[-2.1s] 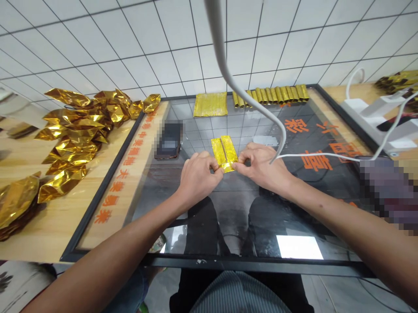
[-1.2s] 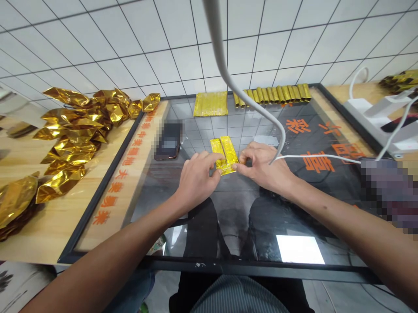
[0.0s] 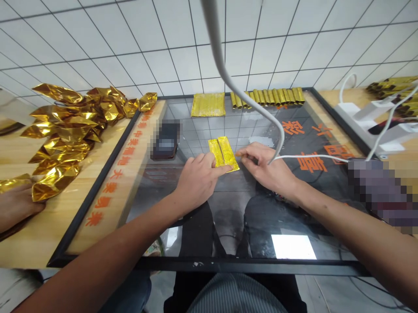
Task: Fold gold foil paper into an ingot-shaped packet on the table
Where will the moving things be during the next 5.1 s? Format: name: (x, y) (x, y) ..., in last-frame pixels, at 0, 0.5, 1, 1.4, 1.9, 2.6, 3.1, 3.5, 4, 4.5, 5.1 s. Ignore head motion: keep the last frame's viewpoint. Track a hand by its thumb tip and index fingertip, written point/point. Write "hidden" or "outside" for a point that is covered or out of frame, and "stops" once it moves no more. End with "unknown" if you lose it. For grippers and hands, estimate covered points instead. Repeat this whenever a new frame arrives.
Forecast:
left hand: (216, 172)/(229, 169) (215, 169)/(223, 162) (213, 167)/(220, 166) (222, 186)/(228, 182) (223, 186)/(231, 181) (226, 189)/(229, 182) (226, 189)/(230, 182) (227, 188)/(233, 181) (226, 187)/(234, 184) (227, 187)/(235, 184) (231, 188)/(234, 184)
right hand: (245, 159)/(237, 159) (246, 169)/(237, 171) (242, 171)/(236, 171) (245, 171)/(237, 171) (244, 173)/(236, 170) (248, 177)/(239, 175) (250, 173)/(239, 169) (255, 167)/(239, 168) (257, 165)/(236, 166) (252, 165)/(238, 166) (250, 164)/(237, 166)

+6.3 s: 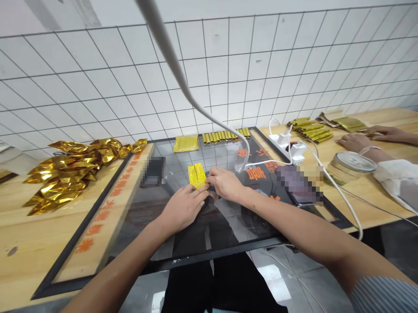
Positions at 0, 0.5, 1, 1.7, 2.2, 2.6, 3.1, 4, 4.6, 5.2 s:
left hand: (203, 201)/(209, 196) (205, 202)/(207, 197) (206, 212)/(207, 198) (203, 210)/(208, 198) (190, 188)/(197, 188) (190, 190)/(187, 192) (186, 189)/(187, 191) (208, 211)/(204, 196) (209, 211)/(208, 194) (209, 210)/(208, 194)

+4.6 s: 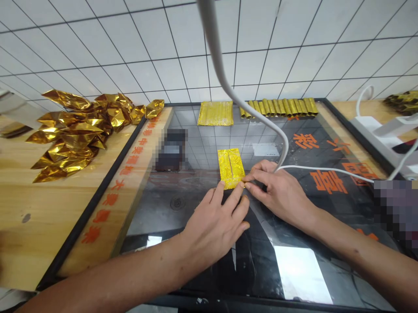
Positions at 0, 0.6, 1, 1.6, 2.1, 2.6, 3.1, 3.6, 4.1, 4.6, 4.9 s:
left hand: (248, 223)/(246, 197) (247, 221)/(246, 196) (247, 221)/(246, 197) (248, 221)/(246, 197) (248, 222)/(247, 196) (248, 223)/(245, 197) (246, 218)/(237, 200) (237, 207)/(231, 196) (235, 206)/(225, 193) (238, 206)/(234, 188) (238, 208)/(235, 188)
right hand: (249, 183)/(245, 182) (247, 177)/(248, 176) (248, 173)/(249, 175) (247, 175)/(249, 177) (248, 182)/(250, 179) (252, 184)/(242, 182) stops

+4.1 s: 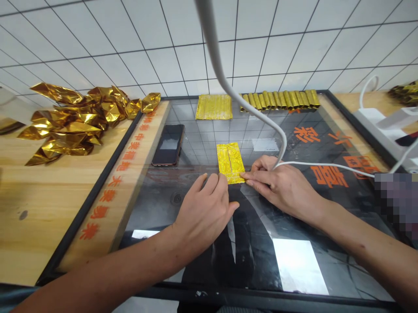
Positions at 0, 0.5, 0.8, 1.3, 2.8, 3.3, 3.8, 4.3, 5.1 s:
left hand: (234, 201)/(224, 188) (237, 201)/(233, 183) (237, 203)/(234, 184) (237, 202)/(236, 183) (236, 201)/(236, 183) (236, 201)/(235, 184) (236, 200)/(235, 181) (238, 198)/(232, 178) (234, 200)/(228, 181)
right hand: (249, 180)/(242, 177) (250, 180)/(242, 176) (250, 180)/(242, 176) (259, 175)/(246, 173) (243, 177)/(249, 168) (250, 171)/(251, 169) (243, 172)/(250, 168) stops

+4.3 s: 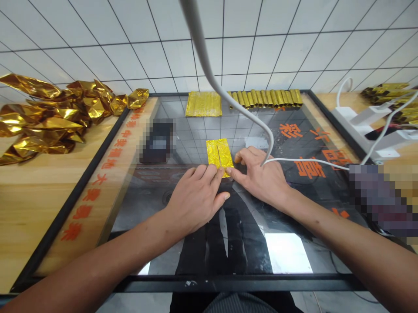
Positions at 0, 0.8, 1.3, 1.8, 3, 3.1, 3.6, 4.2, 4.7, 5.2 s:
left hand: (227, 192)/(221, 173) (222, 194)/(217, 176) (228, 207)/(222, 188) (231, 205)/(229, 192) (231, 204)/(231, 191) (232, 204)/(233, 190) (232, 201)/(235, 190) (231, 202)/(234, 191) (230, 202)/(233, 189) (231, 205)/(227, 189)

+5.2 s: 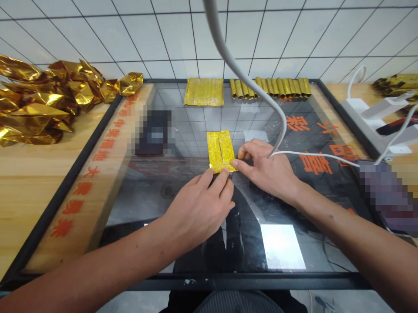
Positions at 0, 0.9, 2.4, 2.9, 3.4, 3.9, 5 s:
left hand: (232, 201)/(229, 184) (228, 194)/(216, 173) (229, 196)/(225, 171) (228, 196)/(227, 172) (228, 196)/(225, 171) (229, 196)/(226, 172) (221, 188)/(217, 171)
right hand: (236, 161)/(242, 161) (236, 161)/(242, 161) (236, 162)/(242, 161) (235, 164)/(243, 161) (233, 159)/(242, 161) (243, 169)/(232, 165) (240, 176)/(231, 173)

